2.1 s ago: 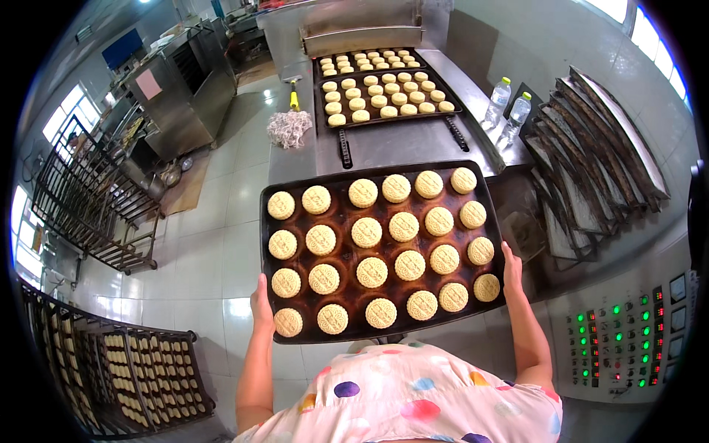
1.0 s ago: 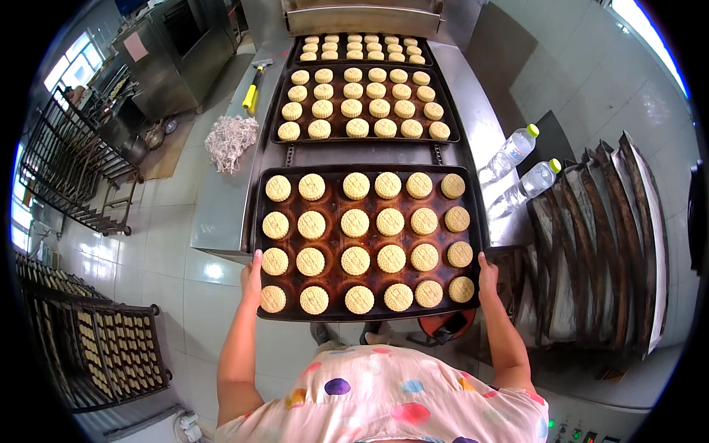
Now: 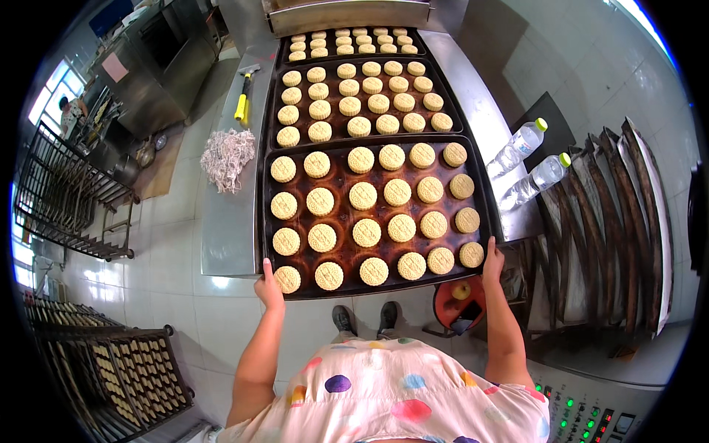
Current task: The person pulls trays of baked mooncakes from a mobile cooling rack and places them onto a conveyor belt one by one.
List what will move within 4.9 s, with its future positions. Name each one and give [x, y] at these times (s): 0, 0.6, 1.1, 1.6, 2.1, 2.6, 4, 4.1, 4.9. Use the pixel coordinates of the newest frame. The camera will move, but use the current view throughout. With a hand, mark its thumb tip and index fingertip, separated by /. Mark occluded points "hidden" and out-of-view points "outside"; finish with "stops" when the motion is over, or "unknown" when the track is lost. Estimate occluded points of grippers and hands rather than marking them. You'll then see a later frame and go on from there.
dark baking tray of mooncakes: [378, 213] [376, 208] [374, 204] [379, 202] [380, 202] [374, 204] [374, 190] [367, 192] [367, 192]
left hand: [265, 260]/[277, 279] [262, 256]/[272, 271] [262, 256]/[272, 274] [264, 255]/[273, 272] [266, 255]/[275, 274] [265, 256]/[273, 269] [294, 274]/[295, 271] [295, 274]/[295, 270] [293, 290]/[297, 285]
right hand: [492, 238]/[485, 251] [489, 235]/[482, 247] [490, 255]/[497, 249] [431, 270]/[438, 242] [434, 268]/[436, 245] [457, 263]/[461, 257] [451, 249]/[451, 258] [447, 244]/[447, 250] [350, 156]/[357, 134]

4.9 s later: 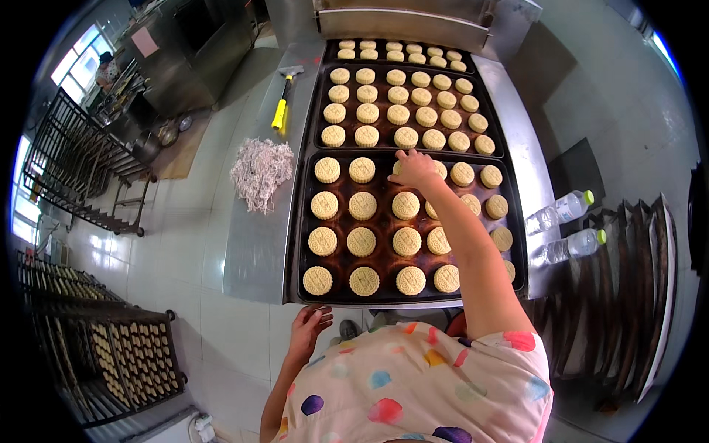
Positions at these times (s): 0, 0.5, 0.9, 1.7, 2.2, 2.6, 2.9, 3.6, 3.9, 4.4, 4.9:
dark baking tray of mooncakes: hidden hidden [108, 362] [108, 362] [108, 362] [108, 362] [115, 365] [117, 367] [121, 366] [140, 373] [179, 393]
left hand: [319, 312]/[322, 305] [322, 315]/[325, 311] [299, 334]/[303, 331] [205, 405]/[209, 401] [165, 414]/[168, 411] [142, 404]/[144, 402] [136, 396]/[138, 395] [152, 412]/[153, 407] [147, 417]/[156, 413] [167, 427]/[178, 423] [185, 436]/[198, 434]
right hand: [392, 179]/[402, 156] [394, 179]/[396, 158] [375, 173]/[376, 153] [160, 346]/[161, 345] [127, 332]/[130, 332] [120, 329]/[125, 330] [117, 327]/[121, 329] [127, 329]/[128, 329] [114, 313]/[122, 316] [132, 313]/[147, 313] [199, 334]/[221, 340]

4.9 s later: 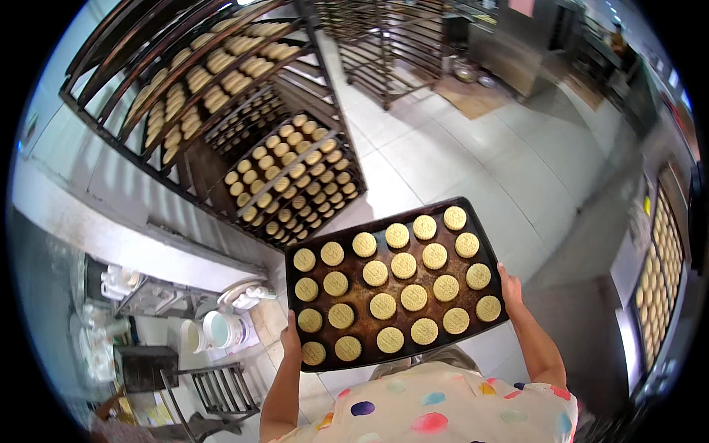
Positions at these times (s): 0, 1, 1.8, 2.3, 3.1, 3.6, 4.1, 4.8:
dark baking tray of mooncakes: [395, 285] [587, 382] [587, 374] [590, 376] [592, 371] [595, 374] stops
left hand: [290, 313]/[302, 322] [533, 313]/[521, 314] [557, 322]/[537, 328] [538, 326]/[534, 333] [539, 324]/[531, 330] [537, 319]/[525, 322] stops
right hand: [501, 264]/[499, 285] [587, 436]/[576, 439] [585, 435]/[577, 437] [590, 430]/[586, 426] [590, 426]/[586, 424] [581, 438]/[576, 434] stops

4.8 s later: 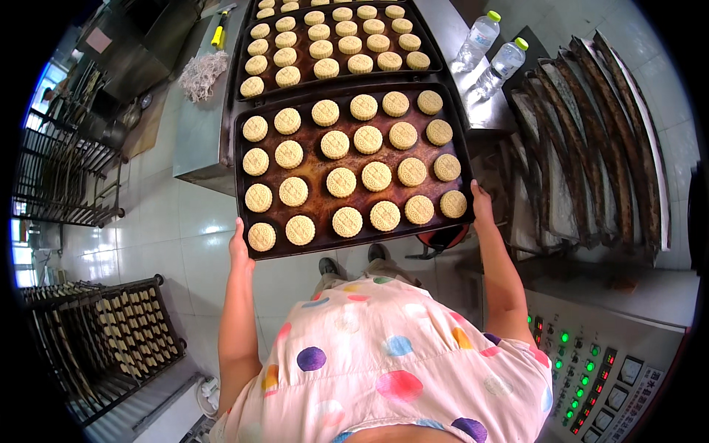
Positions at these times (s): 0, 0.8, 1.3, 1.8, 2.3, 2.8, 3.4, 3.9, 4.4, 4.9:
dark baking tray of mooncakes: [351, 161] [352, 160] [350, 160] [349, 161] [350, 160] [350, 160] [342, 145] stops
left hand: [238, 218]/[252, 220] [241, 214]/[253, 216] [242, 214]/[256, 217] [243, 215]/[256, 219] [246, 215]/[261, 220] [242, 218]/[254, 220] [234, 198]/[244, 201] stops
right hand: [473, 180]/[469, 183] [339, 227]/[348, 205] [333, 232]/[340, 217] [333, 236]/[335, 220] [477, 189]/[486, 185] [474, 180]/[468, 185] [465, 169]/[459, 177] [465, 166]/[459, 176] [465, 169]/[461, 177] [468, 166]/[464, 171]

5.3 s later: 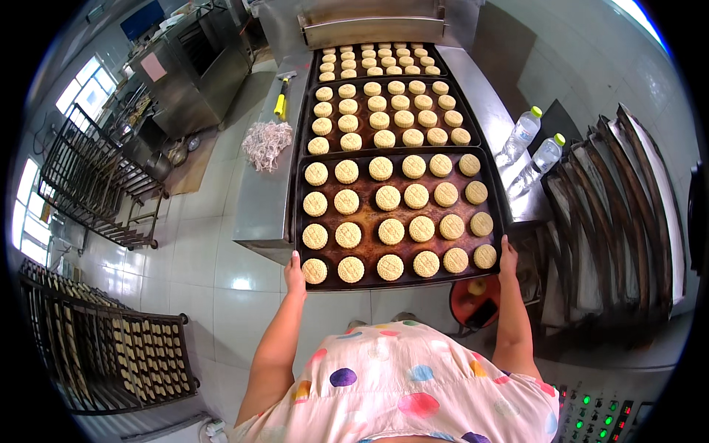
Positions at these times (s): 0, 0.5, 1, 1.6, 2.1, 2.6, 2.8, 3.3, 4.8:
left hand: [294, 252]/[299, 254] [295, 253]/[299, 255] [295, 255]/[300, 257] [295, 256]/[300, 256] [294, 254]/[300, 255] [295, 254]/[300, 256] [295, 254]/[300, 256] [295, 254]/[300, 261] [297, 258]/[302, 273]

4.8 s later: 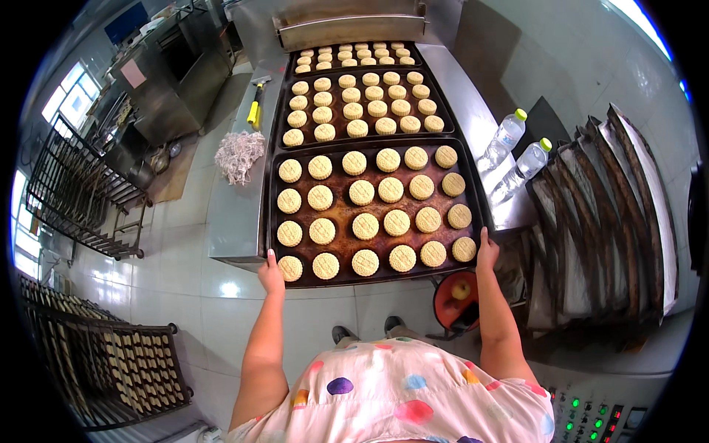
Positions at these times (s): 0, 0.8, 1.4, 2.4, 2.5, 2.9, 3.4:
left hand: [269, 251]/[276, 267] [272, 252]/[278, 265] [271, 253]/[278, 264] [301, 285]/[299, 281] [301, 285]/[297, 280] [294, 278]/[292, 272] [297, 278]/[295, 272]
right hand: [484, 226]/[479, 238] [484, 228]/[479, 240] [484, 229]/[479, 241] [460, 264]/[459, 262] [463, 264]/[464, 262] [462, 255]/[461, 253] [464, 252]/[463, 251]

